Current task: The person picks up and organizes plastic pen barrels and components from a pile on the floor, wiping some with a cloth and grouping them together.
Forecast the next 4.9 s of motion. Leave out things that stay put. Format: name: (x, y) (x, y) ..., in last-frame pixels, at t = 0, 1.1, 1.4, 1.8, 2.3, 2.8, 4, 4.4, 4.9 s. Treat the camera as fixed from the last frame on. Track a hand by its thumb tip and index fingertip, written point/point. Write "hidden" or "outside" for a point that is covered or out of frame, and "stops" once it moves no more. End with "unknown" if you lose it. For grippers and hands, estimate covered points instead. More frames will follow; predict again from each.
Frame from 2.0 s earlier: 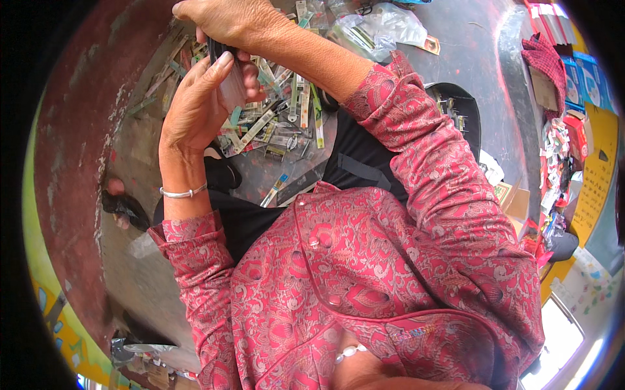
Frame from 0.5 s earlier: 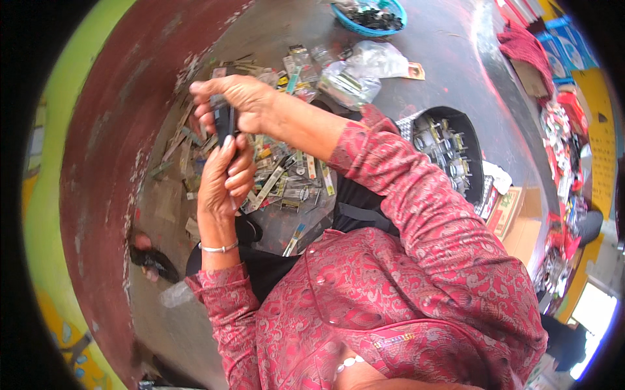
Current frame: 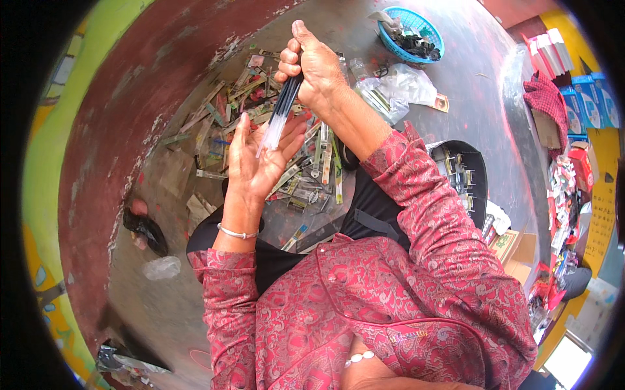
bundle of black pen refills: (285, 100) (260, 134) (267, 137) (262, 113) (261, 125) (205, 124) (199, 142) (196, 145) (215, 129)
white wiping cloth: hidden (304, 77) (304, 77) (304, 77) (304, 77) (304, 77) (294, 80) (296, 86) (282, 37)
left hand: (244, 112)/(291, 112) (278, 146)/(280, 138) (284, 146)/(284, 142) (277, 121)/(268, 143) (271, 130)/(276, 132) (219, 129)/(219, 141) (204, 144)/(213, 141) (203, 151)/(210, 148) (229, 131)/(234, 123)
right hand: (298, 23)/(292, 48) (246, 55)/(249, 81) (246, 58)/(252, 86) (237, 64)/(240, 80) (225, 51)/(230, 73) (389, 27)/(380, 33) (303, 87)/(304, 88) (304, 84)/(302, 80) (297, 24)/(292, 26)

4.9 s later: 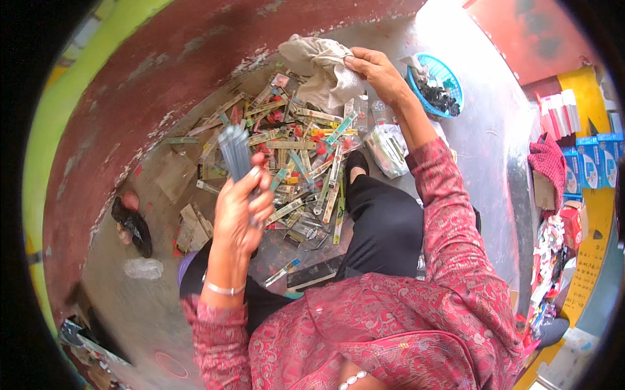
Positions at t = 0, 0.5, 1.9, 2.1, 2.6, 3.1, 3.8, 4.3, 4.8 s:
bundle of black pen refills: (239, 161) (269, 160) (268, 159) (247, 156) (265, 170) (274, 162) (276, 182) (281, 163) (291, 177)
white wiping cloth: (324, 70) (289, 129) (326, 110) (380, 84) (282, 132) (301, 127) (281, 140) (335, 104) (303, 136)
left hand: (255, 168)/(261, 159) (286, 182)/(290, 158) (278, 176)/(293, 160) (262, 170)/(275, 154) (289, 174)/(296, 171) (292, 181)/(304, 177) (310, 194)/(327, 193) (292, 181)/(305, 188) (305, 197)/(315, 207)
right hand: (346, 62)/(338, 62) (296, 104)/(311, 97) (346, 82)/(331, 82) (426, 60)/(405, 47) (263, 139)/(282, 105) (300, 93)/(297, 93) (265, 152)/(269, 132) (357, 76)/(319, 82) (303, 100)/(293, 100)

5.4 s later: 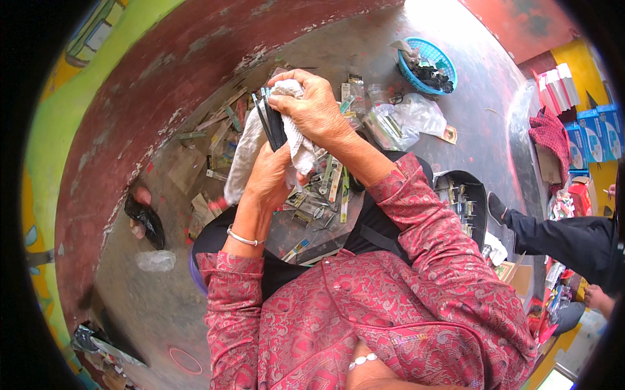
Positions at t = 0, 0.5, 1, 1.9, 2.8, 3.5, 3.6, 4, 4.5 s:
bundle of black pen refills: (273, 129) (278, 124) (274, 124) (258, 122) (278, 148) (272, 136) (275, 142) (282, 112) (256, 123)
white wiping cloth: (291, 122) (305, 106) (302, 99) (302, 105) (281, 61) hidden hidden hidden hidden
left hand: (294, 132)/(301, 134) (288, 133)/(301, 139) (286, 132)/(298, 137) (270, 127)/(290, 128) (304, 144)/(312, 144) (283, 141)/(297, 151) (297, 155)/(308, 167) (303, 167)/(300, 150) (279, 123)/(259, 116)
right hand: (272, 99)/(273, 87) (293, 70)/(282, 76) (292, 71)/(288, 69) (308, 60)/(293, 77) (254, 128)/(248, 107) (258, 125)/(258, 131) (256, 150)/(252, 150) (275, 132)/(283, 119) (269, 134)/(280, 130)

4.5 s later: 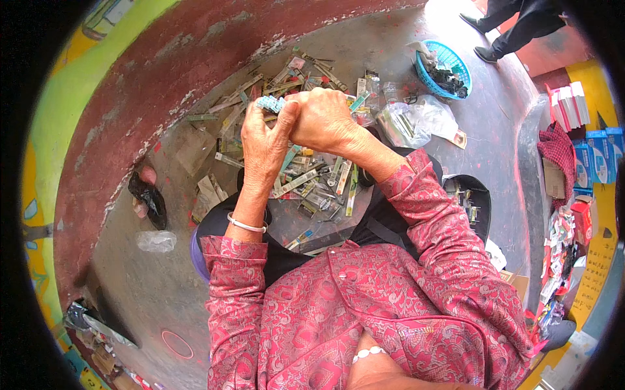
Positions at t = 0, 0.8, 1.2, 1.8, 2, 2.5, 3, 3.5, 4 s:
bundle of black pen refills: (275, 107) (277, 133) (266, 134) (267, 106) (253, 113) (296, 142) (294, 130) (305, 125) (300, 117)
white wiping cloth: hidden hidden (317, 184) (313, 172) (332, 164) (294, 87) (301, 77) (322, 86) (345, 68)
left hand: (301, 108)/(279, 101) (255, 109)/(267, 114) (230, 96)/(252, 99) (285, 106)/(300, 105) (268, 103)/(283, 106) (323, 143)/(322, 140) (313, 137)/(317, 128) (314, 123)/(324, 129) (309, 130)/(318, 125)
right hand: (288, 119)/(299, 116) (285, 148)/(294, 132) (281, 164)/(291, 167) (287, 149)/(288, 138) (291, 143)/(301, 142) (276, 98)/(276, 82) (291, 81)/(288, 59) (297, 74)/(307, 78) (342, 41)/(331, 43)

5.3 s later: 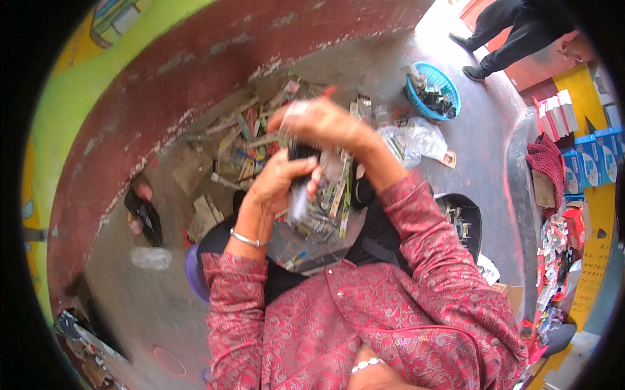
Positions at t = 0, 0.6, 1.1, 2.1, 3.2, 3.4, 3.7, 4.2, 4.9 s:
bundle of black pen refills: (302, 159) (293, 162) (264, 144) (276, 146) (265, 148) (283, 148) (306, 192) (302, 166) (251, 142)
white wiping cloth: (301, 112) (287, 123) (314, 129) (305, 154) (329, 139) (310, 104) (289, 122) (312, 124) (330, 133)
left hand: (315, 159)/(319, 161) (308, 153)/(309, 162) (264, 127)/(268, 122) (269, 125)/(282, 113) (274, 133)/(275, 122) (301, 148)/(300, 135) (324, 179)/(328, 163) (318, 176)/(325, 163) (250, 127)/(245, 115)
right hand: (291, 116)/(282, 120) (281, 122)/(278, 127) (316, 88)/(300, 107) (289, 172)/(289, 164) (312, 111)/(311, 122) (287, 126)/(285, 102) (275, 133)/(290, 121) (311, 87)/(280, 120) (330, 99)/(313, 116)

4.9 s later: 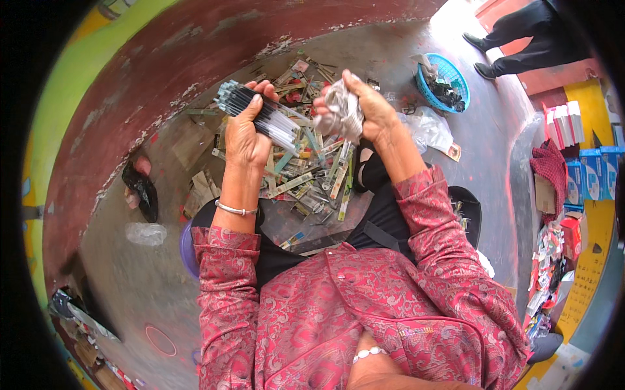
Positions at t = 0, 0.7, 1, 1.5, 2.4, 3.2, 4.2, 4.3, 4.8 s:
bundle of black pen refills: (259, 113) (295, 96) (311, 96) (330, 107) (329, 131) (329, 144) (316, 129) (316, 130) (315, 165)
white wiping cloth: (341, 110) (330, 106) (337, 105) (373, 68) (345, 93) (358, 81) (342, 96) (343, 97) (320, 109)
left hand: (259, 97)/(254, 86) (285, 90)/(281, 86) (298, 98)/(299, 88) (278, 97)/(315, 97) (345, 150)/(341, 150) (345, 162)/(343, 162) (334, 142)/(346, 134) (333, 142)/(346, 133) (336, 137)/(340, 128)
right hand: (344, 76)/(325, 92) (322, 83)/(317, 76) (333, 74)/(335, 71) (350, 73)/(351, 71) (322, 112)/(323, 108) (337, 65)/(334, 76) (319, 110)/(325, 115) (322, 114)/(327, 118) (289, 127)/(282, 101)

